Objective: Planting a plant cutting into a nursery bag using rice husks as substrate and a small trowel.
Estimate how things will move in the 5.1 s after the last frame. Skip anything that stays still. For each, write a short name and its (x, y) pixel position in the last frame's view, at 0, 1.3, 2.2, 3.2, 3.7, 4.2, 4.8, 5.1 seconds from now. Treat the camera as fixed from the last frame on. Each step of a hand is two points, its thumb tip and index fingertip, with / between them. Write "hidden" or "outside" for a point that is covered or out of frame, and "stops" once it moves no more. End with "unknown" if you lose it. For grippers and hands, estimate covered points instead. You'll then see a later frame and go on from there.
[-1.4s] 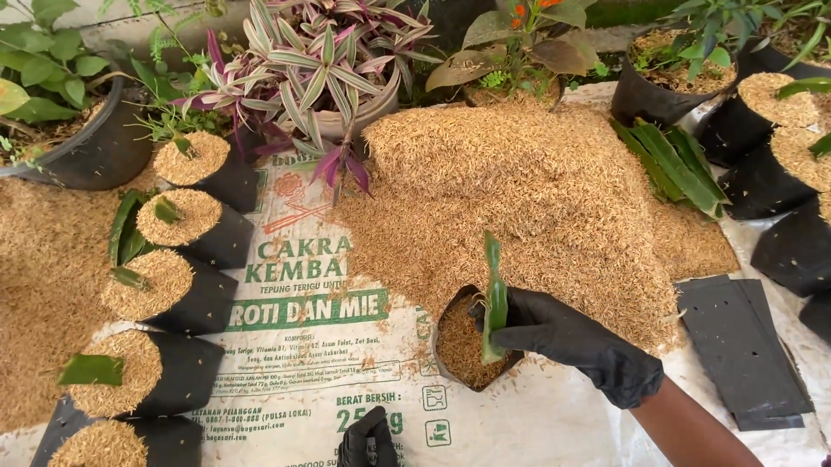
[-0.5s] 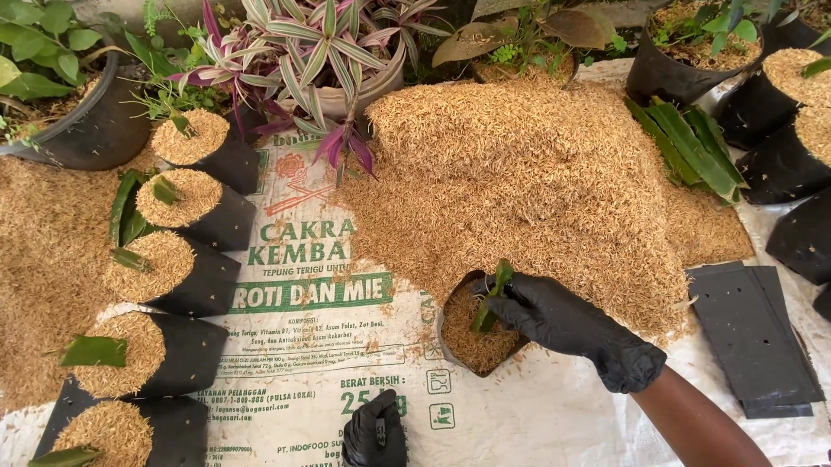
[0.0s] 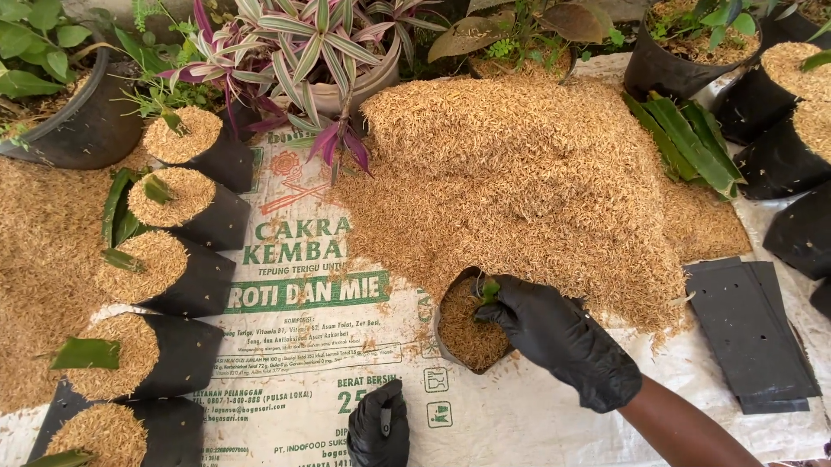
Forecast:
green plant cutting: (487, 292) (477, 288) (476, 306) (478, 312) stops
small black trowel: hidden (581, 316) (581, 316) (581, 318) (556, 301) (563, 309) (566, 323) (568, 328)
left hand: (398, 398)/(391, 391) (452, 371)/(427, 330) (478, 326)/(467, 305) (484, 325)/(475, 315) (491, 324)/(480, 317) (491, 327)/(482, 313) (483, 324)/(470, 309) (487, 324)/(475, 310)
right hand: (486, 283)/(474, 284) (468, 304)/(478, 300) (480, 318)/(473, 303) (592, 354)/(606, 348) (566, 309)/(580, 320) (578, 318)/(581, 320) (595, 335)/(592, 331) (593, 337)/(590, 338)

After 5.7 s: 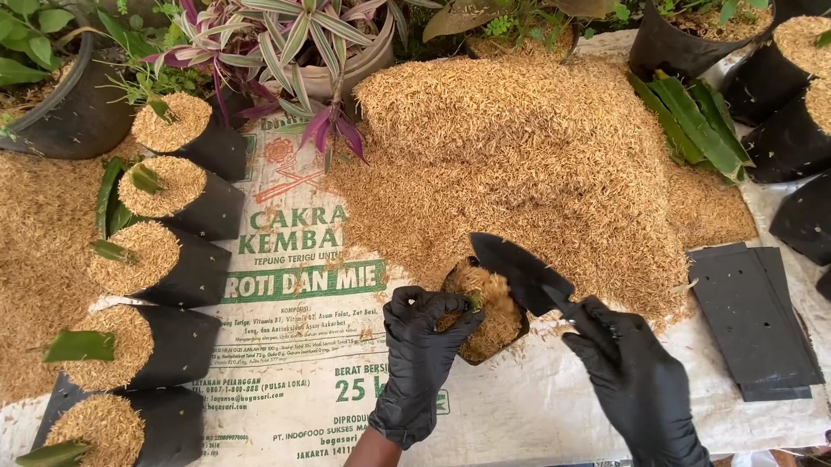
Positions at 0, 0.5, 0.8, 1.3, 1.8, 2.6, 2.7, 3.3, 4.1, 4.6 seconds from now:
small black trowel: (539, 285) (594, 349) (565, 312) (553, 296) (536, 293) (542, 280) (526, 294) (513, 295) (513, 304) (605, 332)
right hand: (572, 341)/(591, 307) (638, 374)/(630, 380) (585, 327)/(599, 348) (557, 303)/(553, 292) (572, 329)/(576, 296) (579, 345)/(603, 312) (563, 355)/(578, 309) (550, 349)/(561, 307) (553, 360)/(569, 317) (645, 375)/(640, 367)

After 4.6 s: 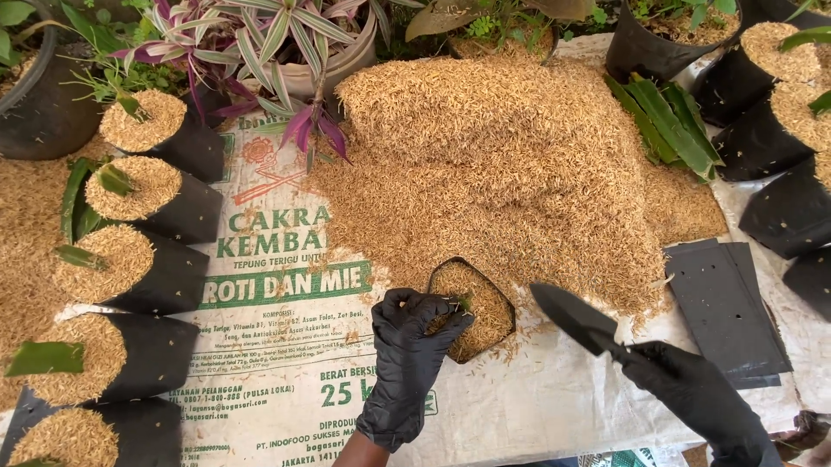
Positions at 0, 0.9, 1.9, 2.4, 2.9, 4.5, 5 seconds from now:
small black trowel: (588, 327) (541, 280) (479, 376) (515, 387) (527, 365) (550, 284) (556, 289)
left hand: (464, 317)/(452, 300) (420, 340)/(415, 318) (384, 345)/(381, 323) (410, 347)/(406, 304) (446, 368)/(450, 316) (476, 380)/(463, 334) (439, 347)/(413, 335)
right hand: (627, 368)/(622, 360) (559, 299)/(576, 285) (520, 409)/(508, 371) (588, 433)/(565, 400) (592, 422)/(581, 372) (572, 316)/(582, 293) (595, 337)/(608, 294)

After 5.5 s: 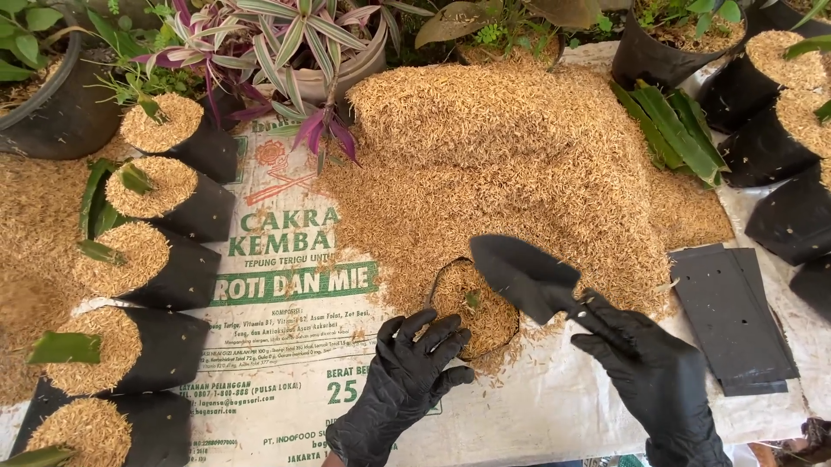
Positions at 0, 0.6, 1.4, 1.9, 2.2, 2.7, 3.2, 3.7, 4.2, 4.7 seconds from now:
small black trowel: (539, 283) (519, 284) (545, 365) (563, 306) (533, 286) (587, 342) (497, 376) (544, 377) (590, 329) (648, 296)
left hand: (468, 370)/(467, 333) (479, 372)/(479, 327) (469, 372)/(468, 333) (442, 360)/(455, 352) (441, 362)/(451, 356) (434, 353)/(443, 345) (414, 339)/(410, 330) (460, 373)/(456, 321) (475, 376)/(469, 338) (469, 366)/(470, 344)
right hand: (580, 338)/(587, 299) (562, 336)/(565, 293) (607, 422)/(600, 366) (590, 344)/(597, 328) (548, 324)/(559, 302) (634, 412)/(635, 360) (575, 420)/(546, 388) (614, 436)/(598, 381) (661, 396)/(618, 358) (576, 374)/(570, 351)

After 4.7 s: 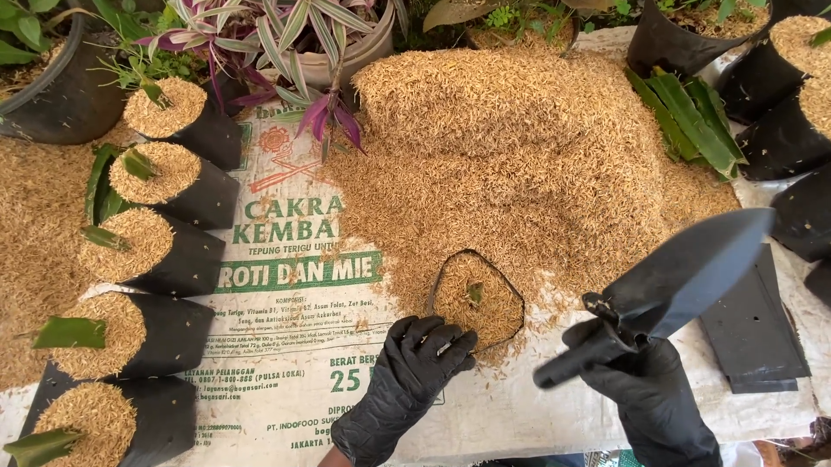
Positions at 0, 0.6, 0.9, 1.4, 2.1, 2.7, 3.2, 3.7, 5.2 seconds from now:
small black trowel: (660, 292) (573, 337) (546, 340) (560, 329) (496, 344) (580, 350) (508, 348) (548, 342) (624, 311)
left hand: (472, 359)/(474, 337) (455, 348)/(462, 348) (451, 340)/(462, 345) (462, 354)/(461, 330) (422, 327)/(442, 327) (434, 328)/(437, 334) (411, 321)/(443, 326) (455, 355)/(464, 349) (507, 359)/(491, 344)
right hand: (581, 371)/(576, 347) (524, 350)/(521, 334) (513, 351)/(508, 333) (523, 345)/(522, 323) (466, 350)/(465, 325) (534, 351)/(544, 338) (476, 350)/(477, 329) (511, 356)/(517, 332) (575, 328)/(585, 307)

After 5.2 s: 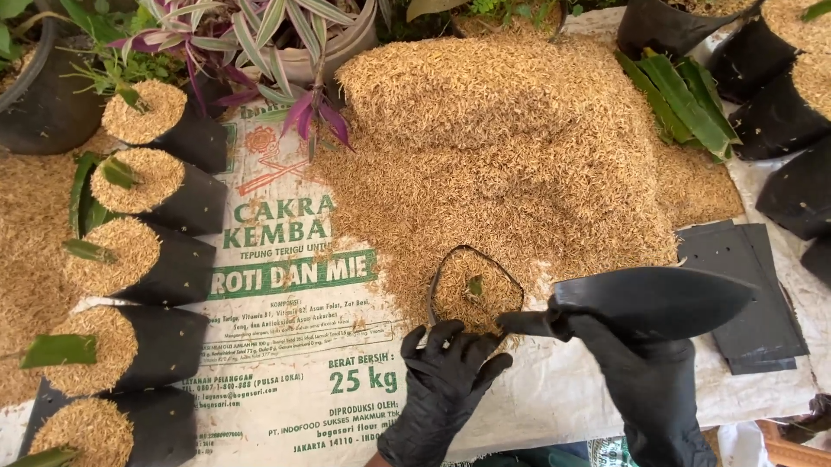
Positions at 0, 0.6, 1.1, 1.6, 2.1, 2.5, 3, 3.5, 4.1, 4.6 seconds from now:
small black trowel: (621, 306) (544, 319) (582, 304) (634, 302) (552, 314) (590, 317) (533, 342) (541, 342) (582, 335) (517, 343)
left hand: (506, 358)/(489, 344) (500, 347)/(496, 338) (513, 336)/(505, 329) (506, 353)/(485, 341) (488, 349)/(481, 348) (460, 350)/(465, 347) (469, 359)/(486, 349) (439, 354)/(449, 355) (448, 356)/(451, 334) (421, 342)/(445, 344)
right hand: (572, 325)/(582, 304) (516, 337)/(513, 309) (541, 316)/(549, 292) (577, 317)/(579, 298) (518, 333)/(517, 312) (546, 333)/(550, 313) (499, 353)/(496, 325) (502, 354)/(499, 328) (526, 345)/(526, 326) (482, 351)/(483, 327)

